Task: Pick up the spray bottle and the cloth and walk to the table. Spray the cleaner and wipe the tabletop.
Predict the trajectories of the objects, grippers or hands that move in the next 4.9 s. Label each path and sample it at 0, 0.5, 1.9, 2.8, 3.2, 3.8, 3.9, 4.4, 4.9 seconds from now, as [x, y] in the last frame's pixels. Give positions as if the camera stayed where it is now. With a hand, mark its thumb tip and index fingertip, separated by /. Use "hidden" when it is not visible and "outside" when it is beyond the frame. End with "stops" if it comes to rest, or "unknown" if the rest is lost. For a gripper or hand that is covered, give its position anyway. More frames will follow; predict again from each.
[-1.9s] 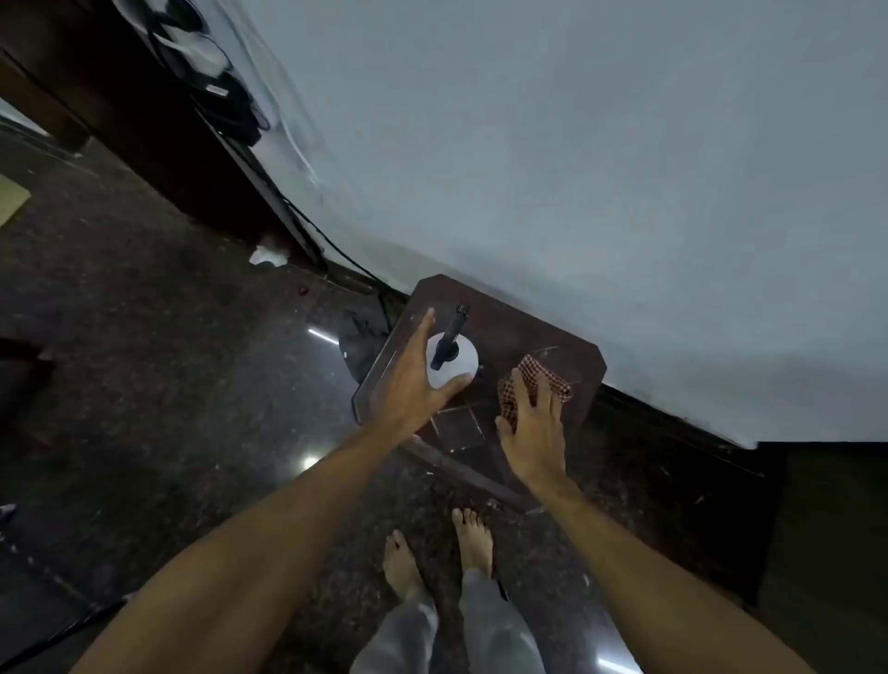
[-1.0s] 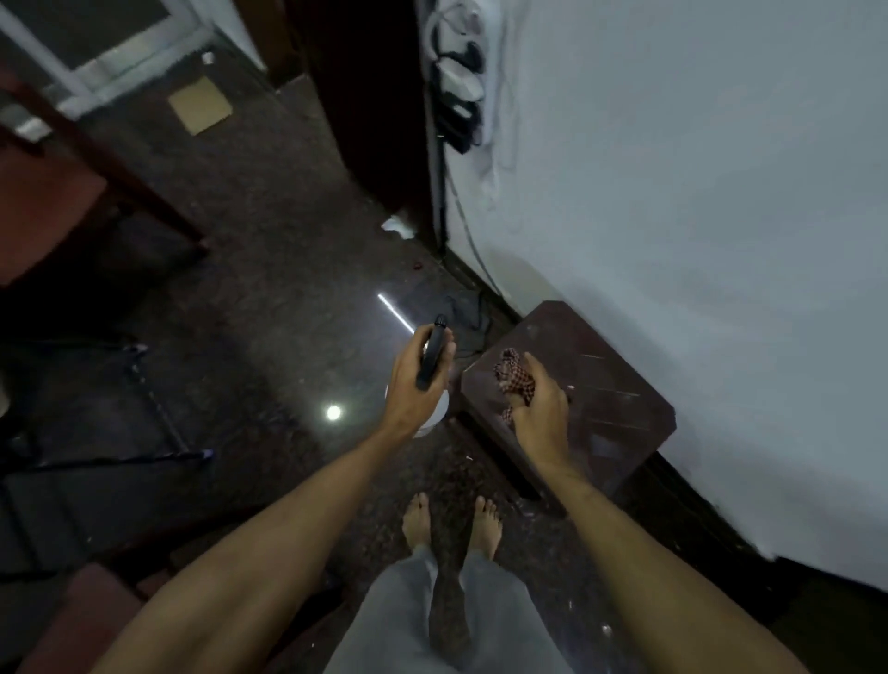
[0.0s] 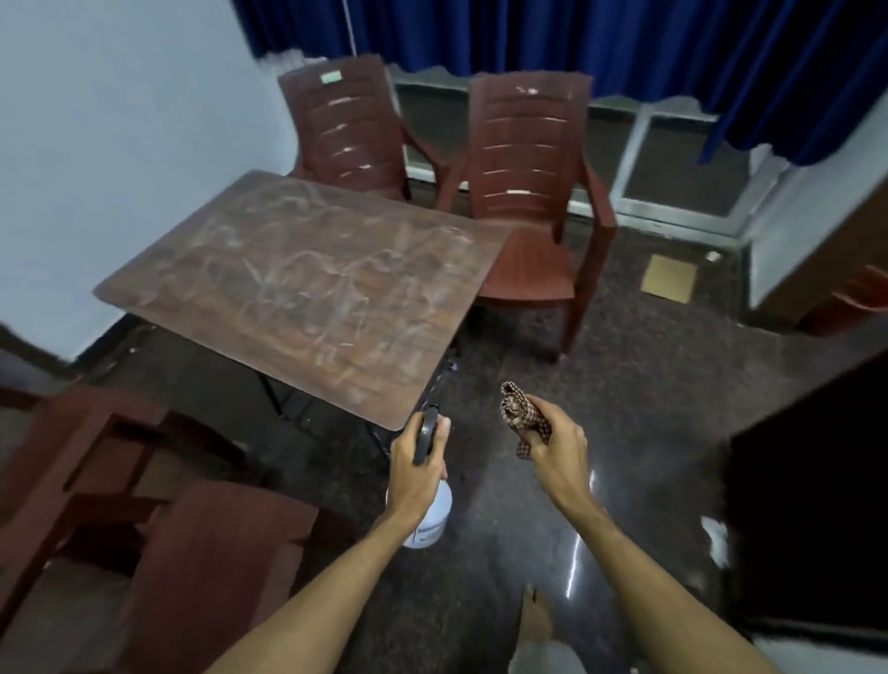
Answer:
white spray bottle with black nozzle: [422, 493] [414, 400] [360, 282] [352, 251] [346, 234] [374, 247] [375, 250] [316, 257] [251, 229]
red checkered cloth: [523, 416] [493, 310] [469, 234] [445, 225] [436, 210] [471, 235] [483, 237] [413, 243] [366, 204]
left hand: [444, 414]/[443, 431] [429, 325]/[430, 343] [390, 244]/[386, 252] [392, 222]/[382, 225] [381, 205]/[375, 209] [410, 219]/[403, 220] [410, 220]/[403, 222] [351, 226]/[338, 228] [288, 201]/[276, 205]
right hand: [528, 436]/[520, 400] [500, 330]/[494, 301] [468, 262]/[470, 234] [445, 246]/[448, 226] [429, 231]/[435, 213] [469, 258]/[471, 239] [478, 261]/[481, 243] [411, 271]/[412, 245] [360, 227]/[367, 209]

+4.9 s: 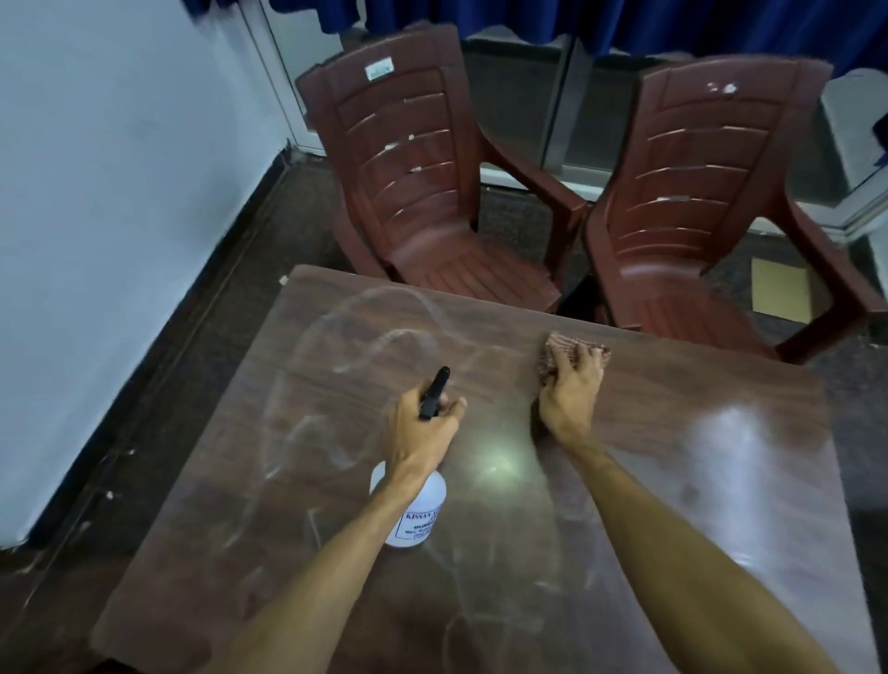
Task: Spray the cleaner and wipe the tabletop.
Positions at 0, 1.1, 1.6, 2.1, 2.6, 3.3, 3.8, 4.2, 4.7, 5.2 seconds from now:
white spray bottle with black nozzle: [412, 482] [269, 405] [256, 405] [298, 408] [385, 447] [298, 386] [230, 378] [217, 389] [266, 471] [266, 577]
red checkered cloth: [573, 359] [312, 301] [322, 284] [448, 310] [542, 371] [439, 305] [302, 278] [310, 286] [436, 352] [429, 396]
left hand: [459, 400]/[444, 418] [296, 327]/[290, 337] [281, 326]/[276, 335] [327, 329]/[321, 340] [425, 367]/[417, 382] [343, 315]/[332, 330] [270, 307]/[261, 314] [254, 318]/[247, 326] [299, 386]/[295, 403] [294, 466]/[289, 488]
right hand: [554, 391]/[551, 351] [311, 322]/[299, 302] [322, 306]/[303, 281] [441, 342]/[431, 306] [540, 404]/[532, 365] [434, 333]/[427, 296] [312, 305]/[292, 278] [312, 314]/[298, 284] [435, 386]/[421, 347] [424, 428]/[410, 390]

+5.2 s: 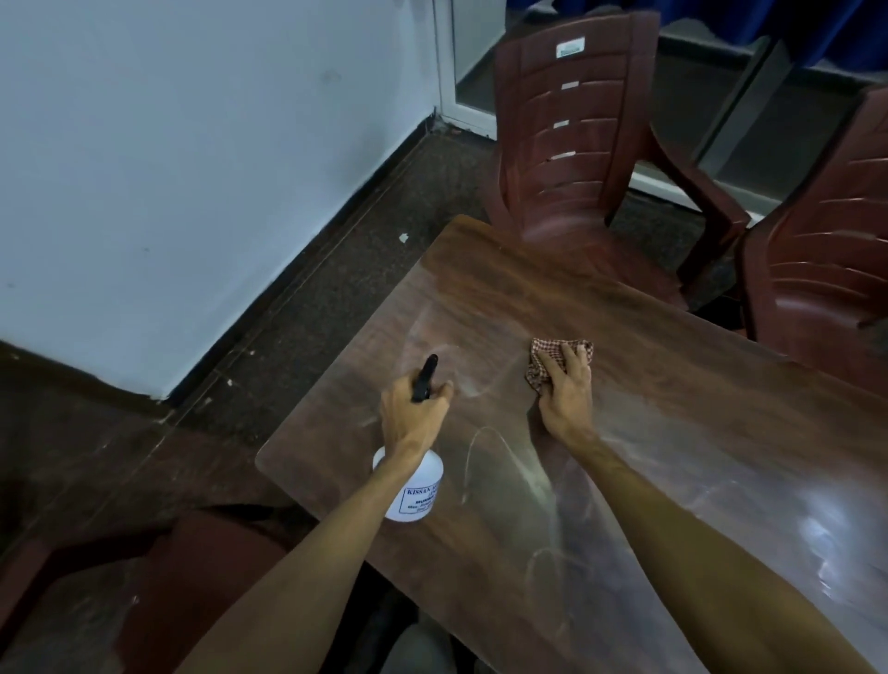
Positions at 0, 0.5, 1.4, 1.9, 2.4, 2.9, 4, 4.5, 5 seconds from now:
white spray bottle with black nozzle: [411, 463] [336, 422] [316, 483] [360, 585] [291, 591] [256, 578] [451, 492] [324, 416] [335, 345]
red checkered cloth: [559, 363] [409, 336] [437, 347] [474, 394] [360, 372] [279, 465] [553, 397] [433, 319] [408, 280]
left hand: [448, 382]/[442, 398] [362, 347]/[358, 362] [344, 402]/[339, 420] [375, 481]/[373, 510] [291, 493]/[289, 514] [259, 484]/[257, 505] [488, 408]/[484, 421] [359, 342]/[354, 345] [370, 282]/[365, 288]
right hand: [547, 390]/[542, 353] [419, 371]/[396, 337] [442, 379]/[425, 346] [477, 436]/[454, 398] [367, 397]/[345, 370] [310, 492]/[264, 477] [543, 423]/[530, 389] [430, 346]/[415, 311] [417, 299]/[399, 268]

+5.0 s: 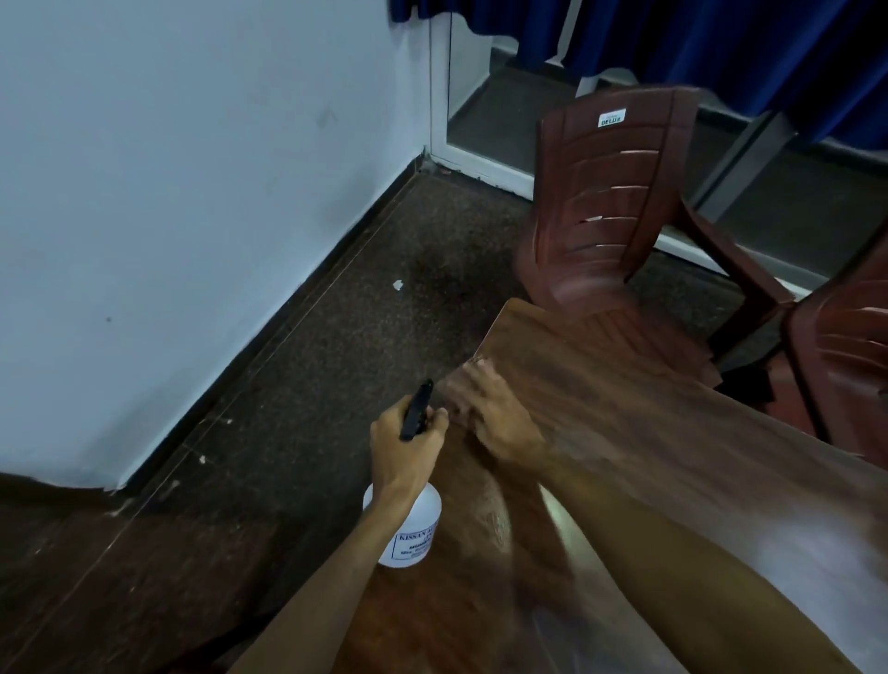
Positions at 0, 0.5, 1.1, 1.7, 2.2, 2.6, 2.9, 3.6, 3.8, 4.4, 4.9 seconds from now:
white spray bottle with black nozzle: [405, 502] [439, 429] [531, 453] [699, 639] [580, 664] [498, 663] outside outside outside outside outside
red checkered cloth: [465, 386] [498, 324] [642, 404] [857, 565] [643, 474] [614, 475] [755, 602] outside outside [847, 515] outside
left hand: [440, 410]/[438, 422] [478, 357]/[474, 365] [581, 387]/[576, 399] [760, 541]/[741, 569] [630, 556]/[619, 574] [552, 553]/[544, 576] [662, 601]/[655, 622] outside outside outside outside
right hand: [475, 409]/[454, 372] [500, 347]/[486, 315] [643, 438]/[632, 393] [845, 601]/[833, 543] [643, 511]/[625, 468] [608, 506]/[587, 460] [747, 638]/[718, 583] outside outside [834, 544]/[822, 502] outside

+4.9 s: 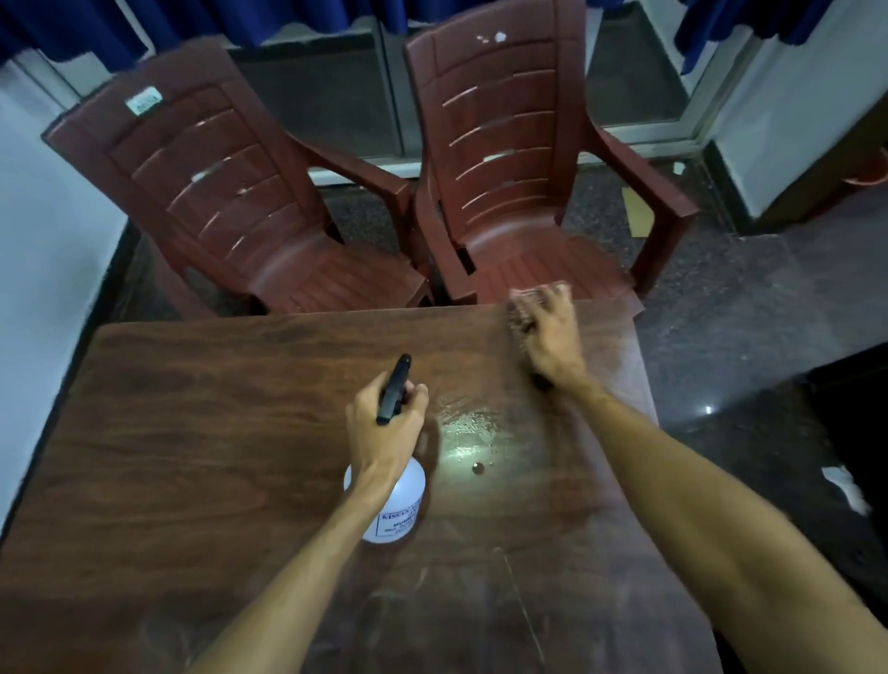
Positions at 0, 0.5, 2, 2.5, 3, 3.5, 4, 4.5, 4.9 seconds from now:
white spray bottle with black nozzle: [387, 475] [442, 488] outside outside outside outside outside outside outside
red checkered cloth: [538, 308] [587, 387] [297, 572] [274, 554] outside outside outside outside outside
left hand: [418, 390]/[415, 403] [483, 401]/[479, 414] outside outside outside outside outside outside outside
right hand: [526, 324]/[520, 296] [588, 410]/[572, 374] [284, 618]/[281, 567] [300, 598]/[259, 562] outside outside outside outside outside

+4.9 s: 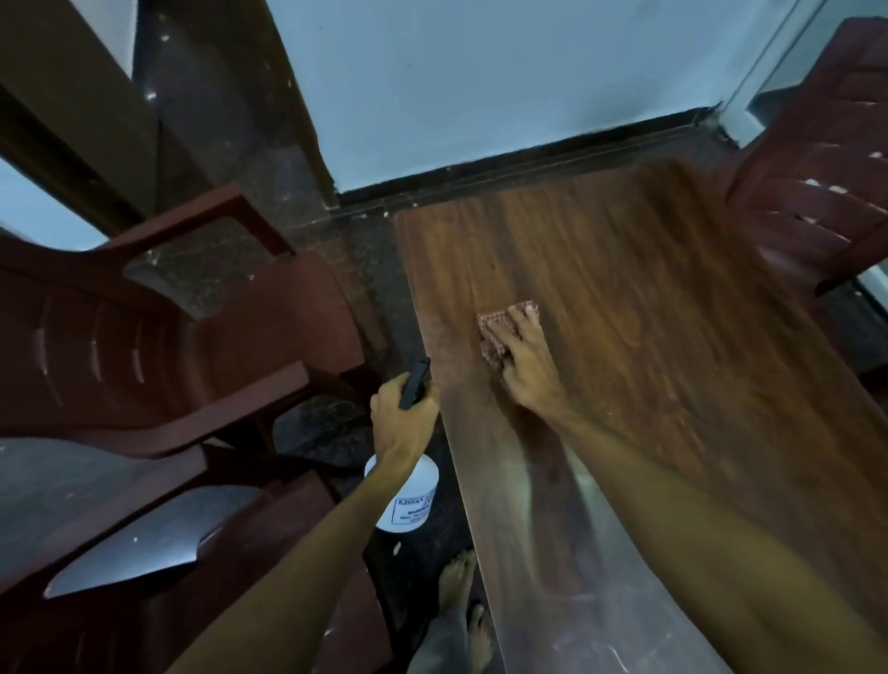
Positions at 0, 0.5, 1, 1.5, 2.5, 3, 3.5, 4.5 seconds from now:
white spray bottle with black nozzle: [404, 470] [399, 467] [475, 587] outside outside outside outside outside
red checkered cloth: [508, 331] [435, 333] [618, 417] [639, 459] [527, 470] [731, 548] [773, 567] outside
left hand: [429, 382]/[427, 402] [420, 388]/[415, 404] [501, 482]/[495, 502] [534, 582]/[529, 623] [449, 557]/[443, 583] [603, 636]/[603, 667] outside outside
right hand: [515, 362]/[494, 323] [450, 365]/[420, 333] [607, 438]/[589, 404] [637, 502]/[611, 449] [540, 499]/[506, 460] [740, 600]/[698, 538] [777, 613]/[747, 554] outside

